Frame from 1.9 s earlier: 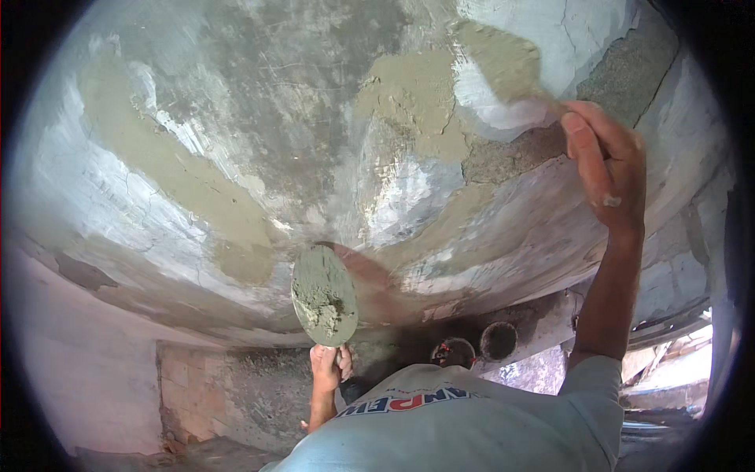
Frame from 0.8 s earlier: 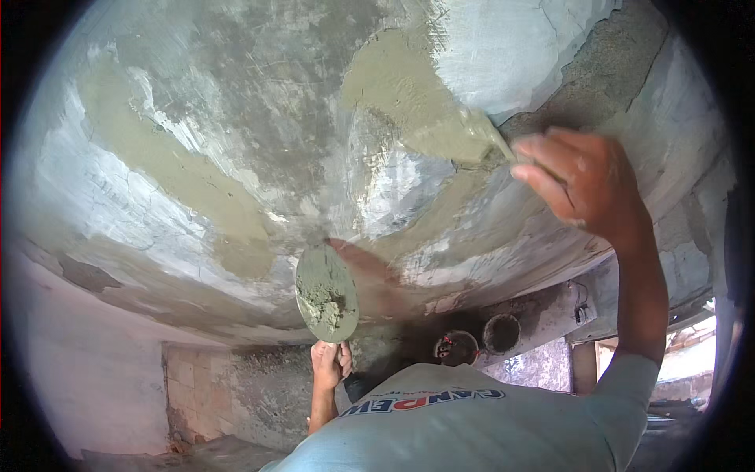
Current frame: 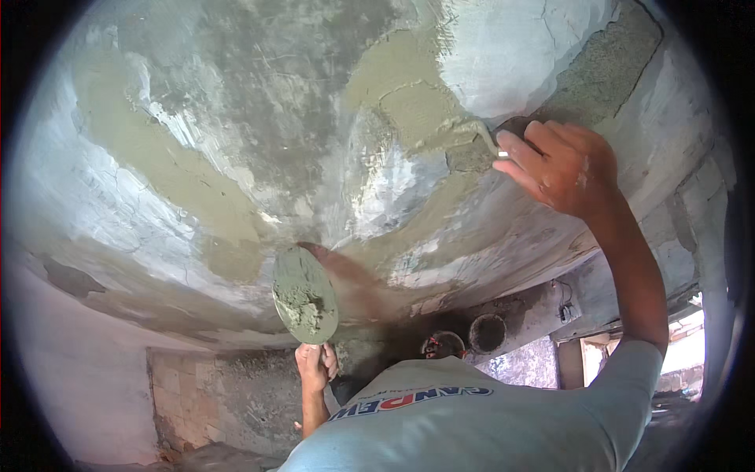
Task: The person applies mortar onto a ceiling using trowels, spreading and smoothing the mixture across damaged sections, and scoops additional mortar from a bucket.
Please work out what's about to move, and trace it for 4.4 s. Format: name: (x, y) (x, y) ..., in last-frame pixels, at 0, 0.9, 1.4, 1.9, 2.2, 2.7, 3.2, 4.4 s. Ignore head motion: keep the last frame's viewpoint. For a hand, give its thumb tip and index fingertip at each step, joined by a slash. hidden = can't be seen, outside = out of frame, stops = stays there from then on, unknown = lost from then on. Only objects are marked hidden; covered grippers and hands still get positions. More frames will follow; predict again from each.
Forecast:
large oval trowel: (306, 296) (302, 304) (309, 302) (310, 304) (306, 308) (297, 307) (298, 312) (301, 303)
small pointed trowel with yellow handle: (462, 133) (444, 120) (434, 113) (464, 163) (423, 134) (279, 120) (403, 136) (362, 308)
left hand: (313, 342)/(327, 348) (313, 349)/(325, 353) (318, 347)/(330, 354) (316, 351)/(327, 355) (312, 353)/(325, 363) (307, 353)/(320, 358) stops
right hand: (510, 167)/(515, 145) (562, 21)/(571, 3) (476, 159)/(480, 152) (472, 216)/(452, 214) (429, 190)/(407, 191) (334, 183)/(321, 196) (413, 193)/(387, 196) (400, 310)/(394, 306)

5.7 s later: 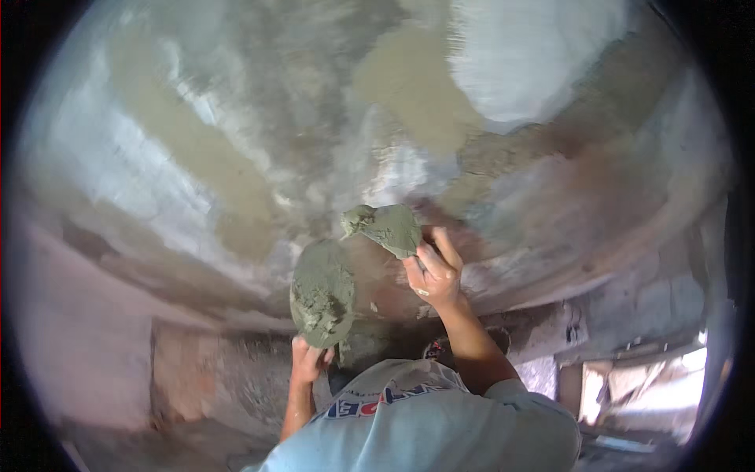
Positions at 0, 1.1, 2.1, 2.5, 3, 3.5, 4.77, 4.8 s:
large oval trowel: (322, 294) (325, 284) (332, 287) (335, 289) (332, 285) (339, 280) (352, 298) (353, 299)
small pointed trowel with yellow handle: (389, 229) (519, 177) (485, 167) (453, 204) (461, 197) (472, 208) (424, 234) (438, 228)
left hand: (321, 334)/(334, 341) (325, 328)/(335, 336) (328, 330)/(341, 340) (331, 331)/(342, 341) (328, 328)/(339, 338) (335, 327)/(344, 346) (341, 331)/(346, 345) (341, 332)/(347, 348)
right hand: (407, 251)/(414, 243) (533, 221)/(536, 214) (514, 212)/(504, 208) (490, 230)/(474, 237) (495, 224)/(477, 232) (489, 244)/(470, 246) (429, 276)/(442, 265) (438, 272)/(451, 261)

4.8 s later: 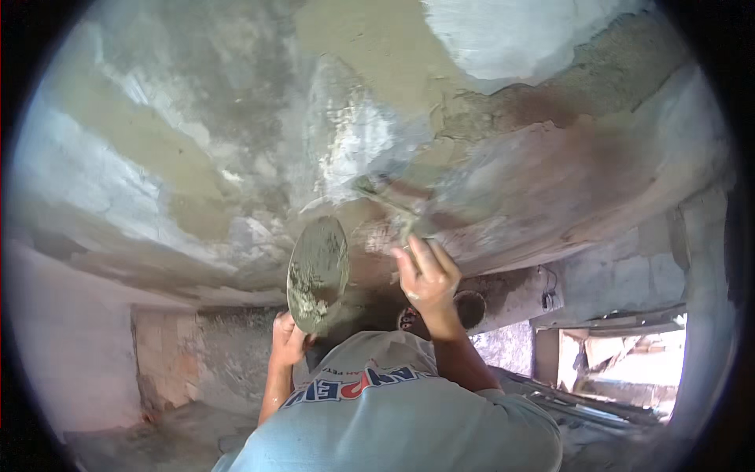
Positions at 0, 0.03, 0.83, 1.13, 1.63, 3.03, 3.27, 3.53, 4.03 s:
large oval trowel: (317, 275) (318, 275) (302, 264) (303, 266) (298, 264) (304, 265) (314, 265) (315, 268) (302, 257)
small pointed trowel with yellow handle: (392, 205) (408, 198) (448, 168) (441, 151) (439, 151) (424, 186) (432, 165) (439, 181) (367, 244)
right hand: (399, 251)/(412, 239) (408, 246)/(422, 235) (451, 217)/(436, 214) (461, 199)/(432, 200) (460, 200)/(435, 199) (440, 224)/(416, 227) (450, 209)/(425, 210) (455, 217)/(432, 217) (391, 286)/(397, 270)

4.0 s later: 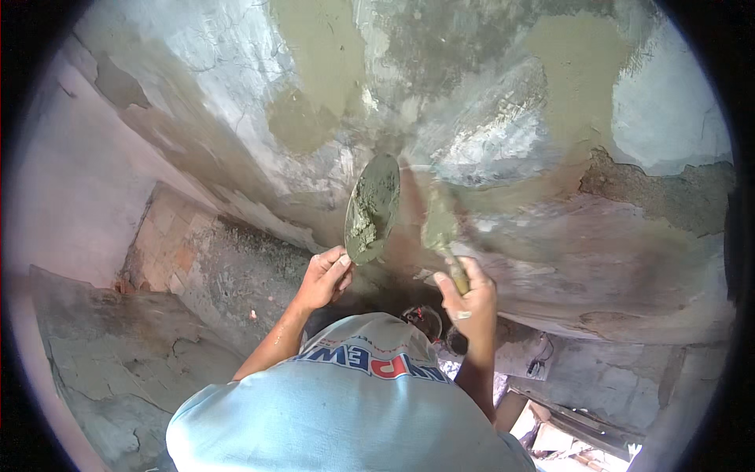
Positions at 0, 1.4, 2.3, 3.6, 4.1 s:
large oval trowel: (373, 210) (345, 204) (357, 214) stops
small pointed trowel with yellow handle: (440, 227) (503, 228) (551, 216) (563, 202) (571, 207)
left hand: (348, 256)/(354, 270) (331, 248)/(326, 264) (339, 250)/(336, 265) (334, 256)/(333, 268) (336, 256)/(333, 269)
right hand: (444, 274)/(453, 263) (501, 266)/(474, 254) (531, 255)/(547, 255) (535, 255)/(555, 243) (533, 253)/(552, 242)

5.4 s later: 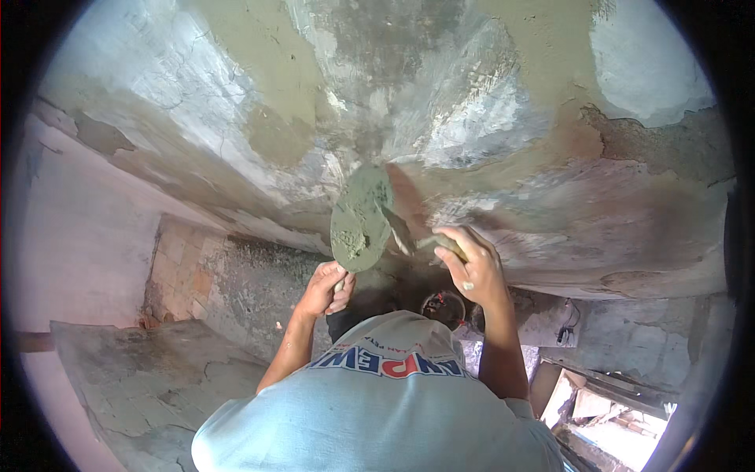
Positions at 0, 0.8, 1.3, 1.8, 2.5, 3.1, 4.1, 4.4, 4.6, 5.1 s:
large oval trowel: (361, 219) (339, 229) (337, 232) (334, 232) (363, 227) (366, 230) (392, 239) (393, 241) (396, 239) (399, 236)
small pointed trowel with yellow handle: (398, 230) (377, 234) (367, 253) (440, 223) (568, 137) (553, 146) (549, 136) (561, 124) (537, 141) (586, 181)
left hand: (341, 263)/(345, 283) (324, 268)/(327, 291) (324, 269)/(326, 293) (326, 268)/(327, 291) (343, 260)/(341, 281) (345, 262)/(343, 282) (367, 268)/(361, 288) (370, 270)/(363, 290) stops
right hand: (441, 249)/(443, 233) (405, 251)/(405, 267) (400, 259)/(398, 253) (463, 261)/(439, 257) (565, 197)/(578, 178) (535, 201)/(547, 184) (552, 197)/(559, 178) (558, 191)/(567, 170) (549, 199)/(559, 180) (575, 225)/(588, 213)

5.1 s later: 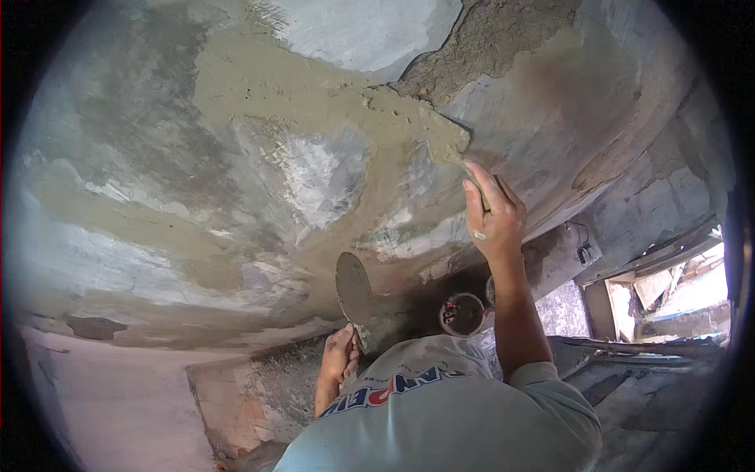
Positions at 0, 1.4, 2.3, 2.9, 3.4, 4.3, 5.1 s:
large oval trowel: (354, 289) (364, 290) (359, 289) (378, 291) (398, 304) (387, 328) (389, 325)
small pointed trowel with yellow handle: (446, 138) (450, 147) (424, 160) (494, 319) (477, 348) (498, 294) (493, 276)
left hand: (347, 326)/(353, 343) (356, 325)/(359, 342) (352, 325)/(357, 342) (361, 323)/(362, 330) (377, 324)/(376, 331) (381, 337)/(377, 344) (384, 335)/(380, 342)
right hand: (467, 182)/(469, 163) (481, 188)/(482, 171) (448, 201)/(449, 186) (499, 340)/(506, 335) (472, 363)/(465, 368) (501, 301)/(501, 303) (492, 286)/(491, 287)

